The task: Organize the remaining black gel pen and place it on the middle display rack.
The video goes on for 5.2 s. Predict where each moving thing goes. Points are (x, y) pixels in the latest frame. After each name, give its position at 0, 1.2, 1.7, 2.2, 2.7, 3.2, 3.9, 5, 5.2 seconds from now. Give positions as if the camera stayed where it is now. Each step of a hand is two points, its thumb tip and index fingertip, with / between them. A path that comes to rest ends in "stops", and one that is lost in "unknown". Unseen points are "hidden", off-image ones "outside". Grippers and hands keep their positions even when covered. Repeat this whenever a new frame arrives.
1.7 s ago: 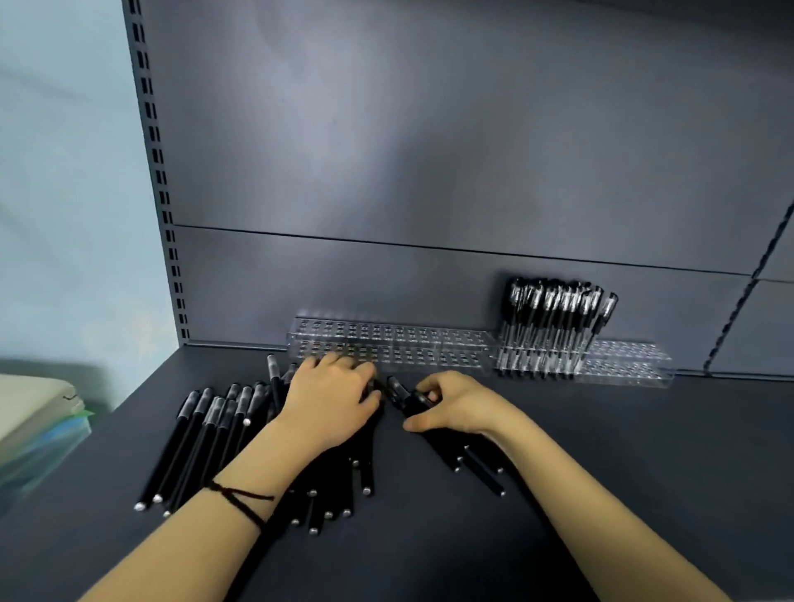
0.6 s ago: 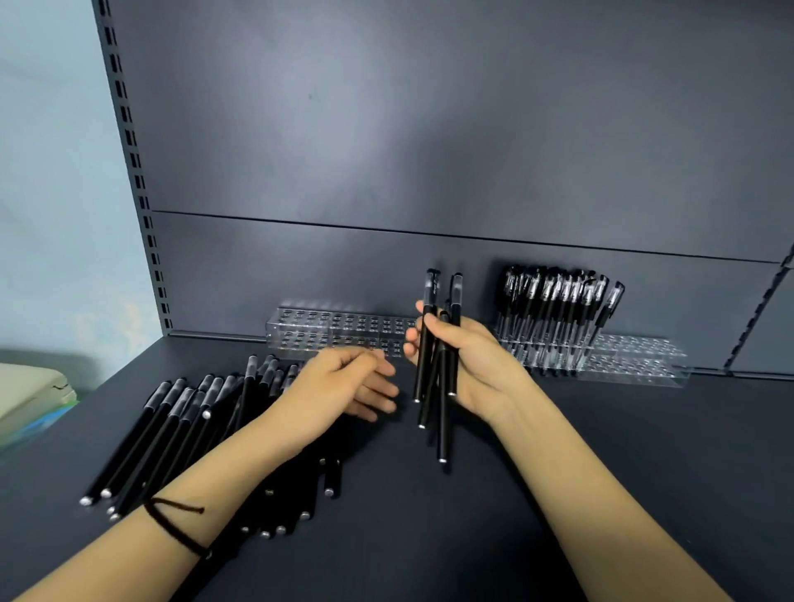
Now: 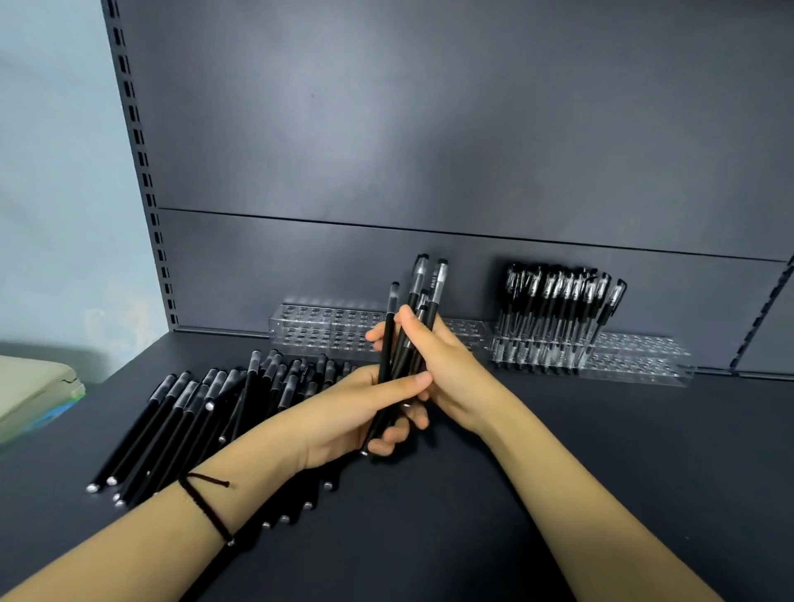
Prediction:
bunch of black gel pens: (404, 348) (265, 331) (287, 342) (300, 347) (305, 351) (364, 339) (352, 328) (405, 379) (415, 346)
handful of black gel pens: hidden (333, 431) (400, 412) (409, 414) (429, 349) (413, 341) (415, 372) hidden hidden
left hand: (434, 377)/(425, 400) (285, 281)/(288, 309) (307, 291)/(304, 325) (328, 300)/(323, 332) (336, 312)/(336, 327) (393, 286)/(395, 321) (372, 288)/(383, 310) (444, 348)/(439, 356) (460, 346)/(452, 336)
right hand: (398, 307)/(380, 322) (319, 404)/(347, 369) (368, 420)/(398, 377) (385, 407)/(424, 406) (413, 338)/(412, 352) (421, 298)/(380, 355) (422, 309)/(392, 349) (431, 279)/(416, 254) (442, 241)/(429, 217)

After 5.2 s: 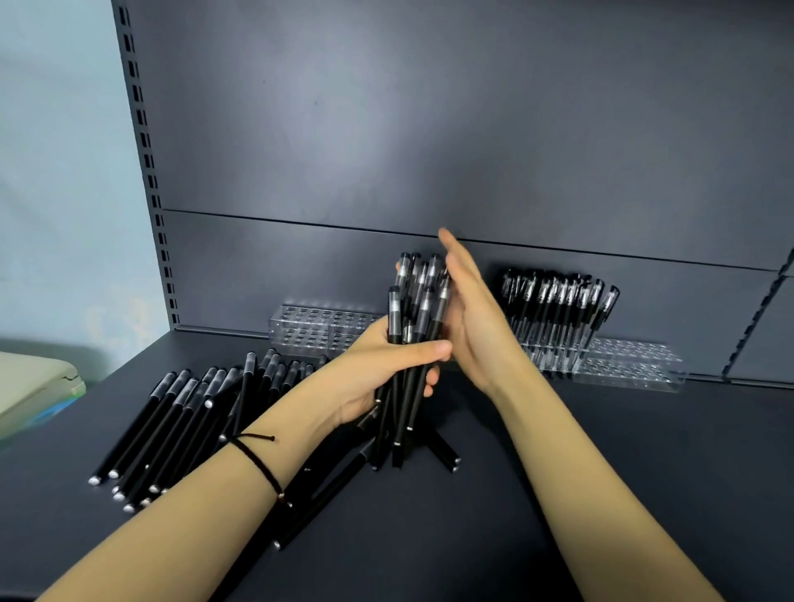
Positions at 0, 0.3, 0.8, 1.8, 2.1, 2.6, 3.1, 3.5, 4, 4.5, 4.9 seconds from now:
bunch of black gel pens: (411, 348) (415, 352) (413, 370) (195, 307) (208, 311) (218, 307) (212, 316) (217, 317) (224, 309) (211, 318) (210, 312)
black gel pen: hidden hidden hidden (310, 253) (294, 264) (282, 276) (270, 290) stops
black gel pen: hidden hidden hidden hidden hidden (253, 287) (287, 255) (277, 291) hidden hidden hidden
black gel pen: hidden hidden hidden hidden hidden hidden hidden hidden (253, 312) (288, 260) (276, 298)
left hand: (455, 348)/(447, 339) (457, 384)/(453, 363) (451, 402)/(450, 397) (232, 296)/(244, 293) (237, 300)/(244, 288) (250, 299)/(252, 287) (244, 310)/(241, 298) (245, 306)/(251, 301) (259, 303)/(264, 290) (240, 310)/(240, 304) (244, 303)/(234, 293)
right hand: (438, 246)/(426, 223) (414, 254)/(378, 275) (401, 277)/(372, 302) (324, 234)/(329, 204) (299, 246)/(298, 215) (246, 242)/(261, 239) (300, 219)/(304, 210) (277, 259)/(280, 257) (239, 258)/(239, 249) (305, 222)/(302, 203) (274, 258)/(276, 247)

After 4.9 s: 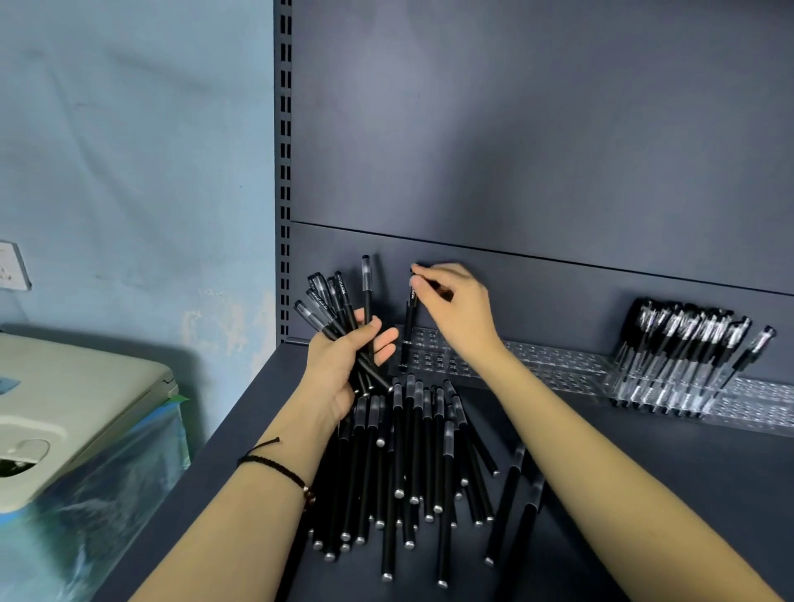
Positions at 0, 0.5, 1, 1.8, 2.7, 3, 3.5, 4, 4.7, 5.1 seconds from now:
bunch of black gel pens: (349, 333) (368, 339) (354, 341) (361, 339) (364, 344) (363, 342) (365, 354) (372, 346) (370, 350) (373, 355)
black gel pen: hidden (403, 312) (441, 279) hidden hidden hidden hidden hidden hidden hidden
black gel pen: hidden hidden hidden (399, 310) (424, 314) hidden hidden hidden hidden hidden
black gel pen: hidden hidden hidden hidden hidden (392, 326) (448, 280) (424, 319) hidden hidden
left hand: (383, 325)/(374, 315) (399, 323)/(405, 315) (378, 325)/(380, 328) (401, 322)/(396, 314) (401, 326)/(387, 319) (405, 325)/(393, 316) (376, 327)/(379, 330) (396, 321)/(393, 312) (385, 310)/(403, 315) (382, 319)/(386, 328)
right hand: (413, 280)/(410, 267) (414, 263)/(407, 240) (454, 240)/(456, 230) (404, 266)/(405, 255) (432, 267)/(430, 262) (388, 293)/(388, 279) (463, 237)/(469, 226) (427, 284)/(425, 275) (476, 235)/(482, 227) (470, 244)/(476, 235)

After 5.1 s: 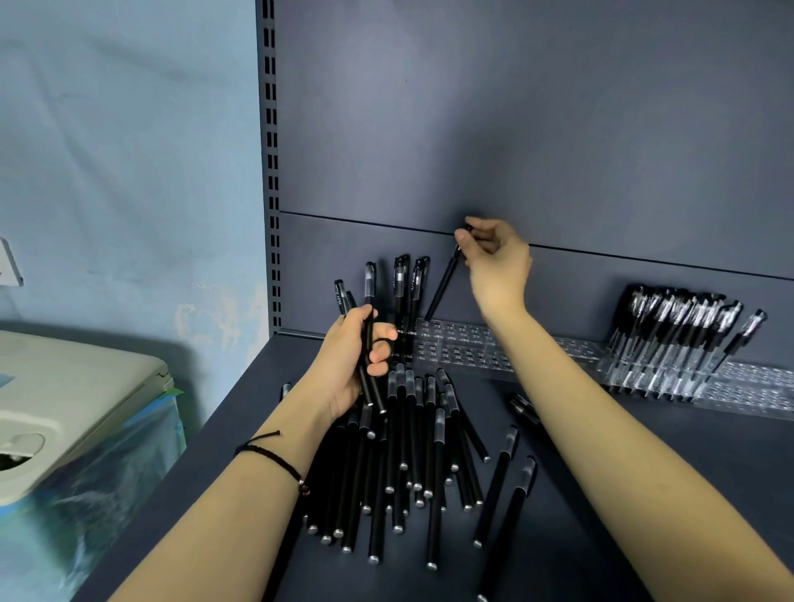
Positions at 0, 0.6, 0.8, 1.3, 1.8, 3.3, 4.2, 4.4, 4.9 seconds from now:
black gel pen: (447, 274) (437, 276) (438, 276) (428, 302) hidden hidden hidden hidden hidden
black gel pen: hidden hidden hidden hidden hidden (370, 338) (391, 335) (411, 325) (462, 268)
left hand: (372, 308)/(376, 317) (385, 308)/(386, 312) (385, 305)/(388, 310) (390, 302)/(390, 302) (390, 303)/(410, 305) (377, 304)/(387, 289) (395, 299)/(409, 315) (405, 307)/(411, 327) (439, 377)/(420, 367)
right hand: (460, 231)/(465, 222) (440, 238)/(444, 228) (444, 235)/(447, 228) (431, 263)/(429, 257) (418, 249)/(415, 241) (452, 229)/(453, 218) (407, 271)/(402, 260) (410, 276)/(404, 251) (469, 232)/(482, 220)

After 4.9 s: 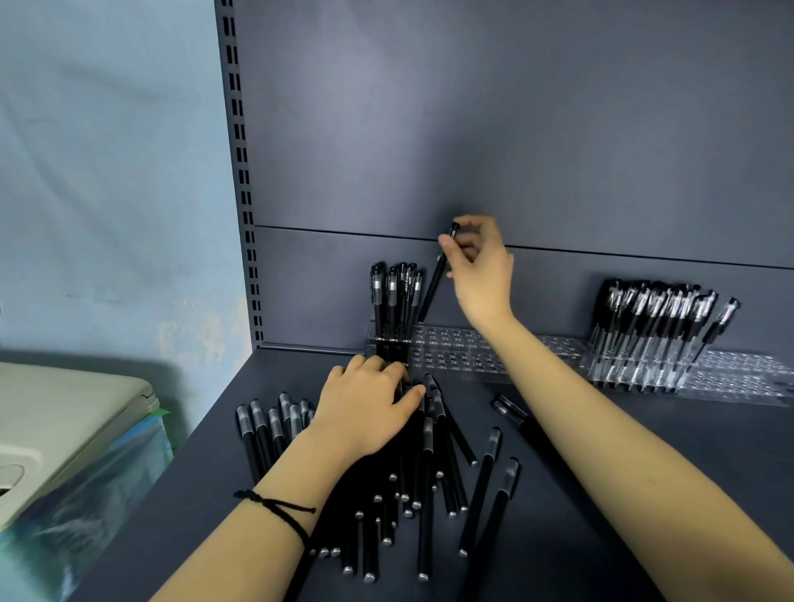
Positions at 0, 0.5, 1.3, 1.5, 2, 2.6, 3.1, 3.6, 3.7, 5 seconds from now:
black gel pen: (438, 273) (424, 314) hidden hidden hidden hidden hidden hidden hidden hidden
small bunch of black gel pens: (519, 418) (519, 418) (566, 428) (544, 396) (436, 335) (419, 330) (435, 340) (427, 342) (432, 345) (454, 335)
black gel pen: (491, 526) (491, 526) (491, 526) (491, 526) (493, 534) (503, 481) (535, 472) (567, 455) (568, 452) hidden
handful of black gel pens: hidden hidden hidden hidden (475, 496) (477, 446) (500, 444) (528, 436) (526, 429) hidden
left hand: (420, 383)/(402, 374) (425, 380)/(412, 366) (517, 403)/(499, 401) (557, 408)/(536, 427) (437, 340)/(450, 355) (422, 335)/(434, 351) (438, 346)/(452, 357) (434, 338)/(448, 360) (440, 344)/(450, 366) (467, 346)/(469, 353)
right hand: (442, 236)/(454, 224) (434, 275)/(432, 266) (525, 406)/(524, 392) (529, 360)/(520, 358) (490, 444)/(511, 473) (448, 441)/(463, 393) (462, 447)/(475, 407) (485, 414)/(494, 406) (492, 404)/(501, 392) (498, 327)/(493, 357)

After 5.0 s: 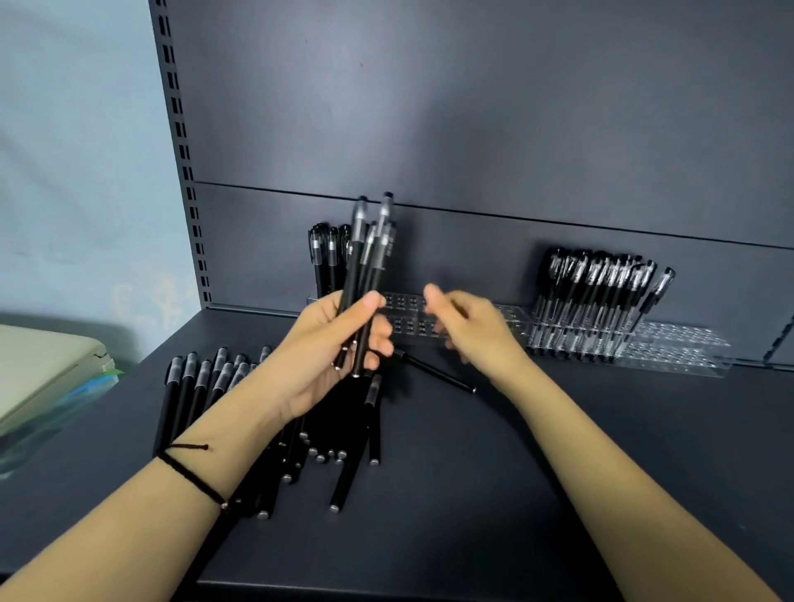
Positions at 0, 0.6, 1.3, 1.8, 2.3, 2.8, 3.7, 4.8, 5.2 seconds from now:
small bunch of black gel pens: (366, 285) (317, 282) (316, 287) (333, 293) (341, 300) (371, 324) (386, 336) (376, 320) (385, 316)
handful of black gel pens: hidden (369, 425) (416, 408) (458, 404) (451, 393) (431, 308) (419, 314) hidden hidden
left hand: (380, 297)/(385, 306) (339, 281)/(328, 294) (337, 285)/(328, 299) (351, 295)/(338, 309) (360, 296)/(367, 305) (391, 323)/(410, 327) (415, 335)/(421, 347) (392, 326)/(403, 319) (403, 327)/(412, 322)
right hand: (427, 286)/(426, 317) (349, 396)/(391, 366) (366, 397)/(393, 360) (407, 397)/(443, 371) (414, 373)/(448, 360) (422, 299)/(418, 306) (407, 282)/(420, 309) (400, 316)/(406, 327) (398, 299)/(406, 298)

